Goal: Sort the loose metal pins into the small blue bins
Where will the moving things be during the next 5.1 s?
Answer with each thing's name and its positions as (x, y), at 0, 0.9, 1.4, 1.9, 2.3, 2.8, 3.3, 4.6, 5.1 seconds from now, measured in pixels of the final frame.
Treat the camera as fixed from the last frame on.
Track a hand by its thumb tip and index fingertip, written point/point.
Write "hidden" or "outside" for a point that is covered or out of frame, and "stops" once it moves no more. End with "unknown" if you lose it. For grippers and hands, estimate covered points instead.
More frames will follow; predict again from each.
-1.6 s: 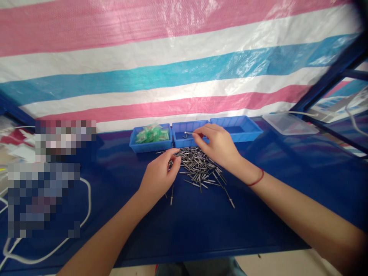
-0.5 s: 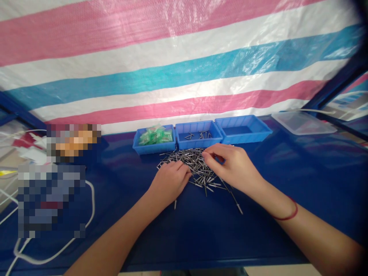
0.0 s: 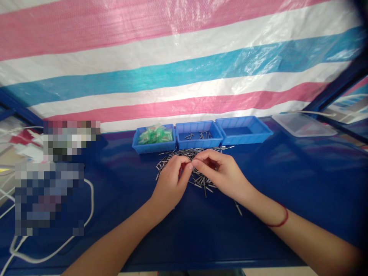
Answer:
small silver metal pin: (191, 161) (194, 141) hidden hidden hidden hidden hidden hidden hidden
left hand: (191, 166)/(191, 167) (186, 166)/(188, 161) (194, 179)/(196, 177) (191, 172)/(190, 174) (193, 169)/(193, 169) (197, 172)/(195, 171) (190, 167)/(188, 165) (188, 174)/(186, 175) (192, 167)/(194, 167)
right hand: (194, 163)/(194, 165) (201, 143)/(196, 145) (193, 143)/(190, 140) (200, 162)/(197, 161) (198, 163)/(198, 165) (200, 168)/(195, 169) (201, 165)/(197, 168) (201, 159)/(197, 161) (196, 163)/(193, 167)

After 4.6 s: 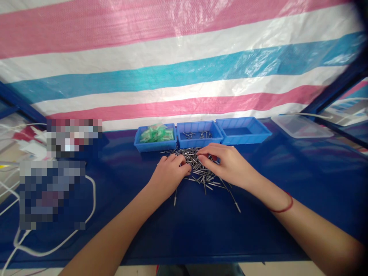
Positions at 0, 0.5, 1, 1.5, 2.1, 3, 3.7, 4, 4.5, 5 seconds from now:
left hand: (188, 172)/(187, 173) (193, 165)/(194, 165) (191, 164)/(194, 163) (194, 168)/(197, 163) (197, 168)/(197, 167) (192, 164)/(192, 162) (189, 171)/(193, 170) (194, 178)/(196, 178) (194, 181)/(193, 181) (197, 177)/(195, 178)
right hand: (201, 157)/(197, 160) (197, 161)/(194, 164) (198, 161)/(196, 167) (200, 160)/(196, 163) (197, 164)/(197, 167) (199, 159)/(197, 163) (192, 131)/(191, 130) (203, 149)/(199, 146) (204, 159)/(199, 158) (203, 162)/(198, 163)

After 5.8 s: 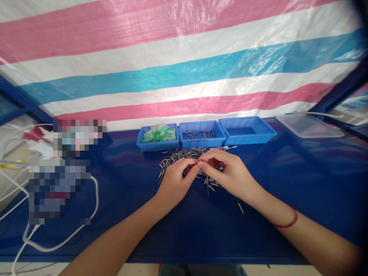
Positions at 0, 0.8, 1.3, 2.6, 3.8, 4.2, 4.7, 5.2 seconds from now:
small silver metal pin: hidden (196, 157) (191, 131) hidden hidden hidden hidden hidden
left hand: (200, 167)/(200, 168) (194, 163)/(193, 157) (188, 165)/(191, 163) (192, 163)/(192, 160) (193, 163)/(196, 161) (192, 168)/(196, 165) (192, 171)/(194, 169) (196, 167)/(194, 166)
right hand: (201, 164)/(200, 166) (204, 158)/(202, 163) (196, 129)/(195, 130) (197, 166)/(194, 171) (198, 158)/(199, 159) (198, 131)/(196, 125) (213, 153)/(209, 155) (206, 166)/(202, 168)

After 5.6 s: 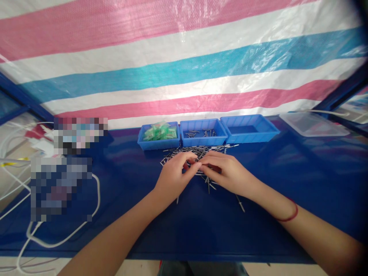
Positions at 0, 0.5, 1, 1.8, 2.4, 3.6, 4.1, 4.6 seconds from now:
left hand: (198, 165)/(197, 162) (198, 163)/(199, 161) (200, 166)/(201, 166) (193, 167)/(196, 158) (192, 166)/(197, 162) (191, 170)/(194, 167) (201, 171)/(198, 169) (195, 164)/(196, 165)
right hand: (202, 168)/(198, 170) (201, 164)/(198, 167) (202, 169)/(202, 164) (192, 128)/(192, 121) (207, 169)/(203, 171) (210, 165)/(205, 166) (207, 167)/(203, 168) (203, 162)/(202, 163)

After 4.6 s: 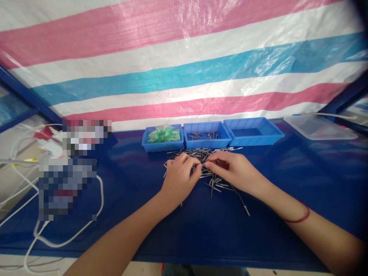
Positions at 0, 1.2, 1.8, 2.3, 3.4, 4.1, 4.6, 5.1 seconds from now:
small silver metal pin: (203, 164) (205, 143) hidden hidden hidden hidden hidden hidden
left hand: (199, 166)/(200, 167) (197, 160)/(197, 159) (202, 171)/(201, 171) (203, 171)/(201, 173) (205, 175)/(202, 176) (203, 174)/(202, 172) (200, 163)/(201, 164) (200, 163)/(202, 161)
right hand: (208, 164)/(206, 165) (211, 143)/(209, 148) (217, 150)/(214, 155) (211, 161)/(212, 170) (209, 171)/(208, 175) (208, 170)/(208, 173) (202, 163)/(200, 167) (204, 164)/(204, 161)

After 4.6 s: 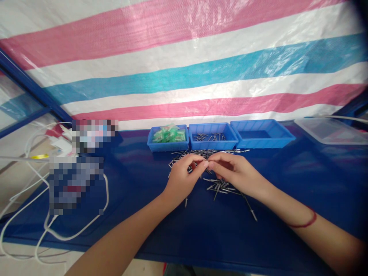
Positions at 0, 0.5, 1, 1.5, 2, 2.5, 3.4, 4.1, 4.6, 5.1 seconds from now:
small silver metal pin: hidden hidden hidden hidden hidden hidden hidden (209, 164) (209, 167) (212, 142)
left hand: (206, 164)/(207, 165) (206, 164)/(208, 162) (209, 167)/(211, 170) (202, 162)/(205, 158) (201, 164)/(205, 164) (199, 167)/(204, 166) (202, 172)/(204, 170) (207, 169)/(208, 169) (212, 171)/(212, 173) (206, 168)/(206, 159)
right hand: (209, 164)/(206, 168) (210, 165)/(210, 162) (213, 167)/(211, 165) (215, 133)/(211, 128) (223, 148)/(218, 141) (223, 158)/(219, 160) (211, 171)/(212, 175) (213, 166)/(212, 166) (214, 168)/(211, 170) (219, 145)/(216, 147)

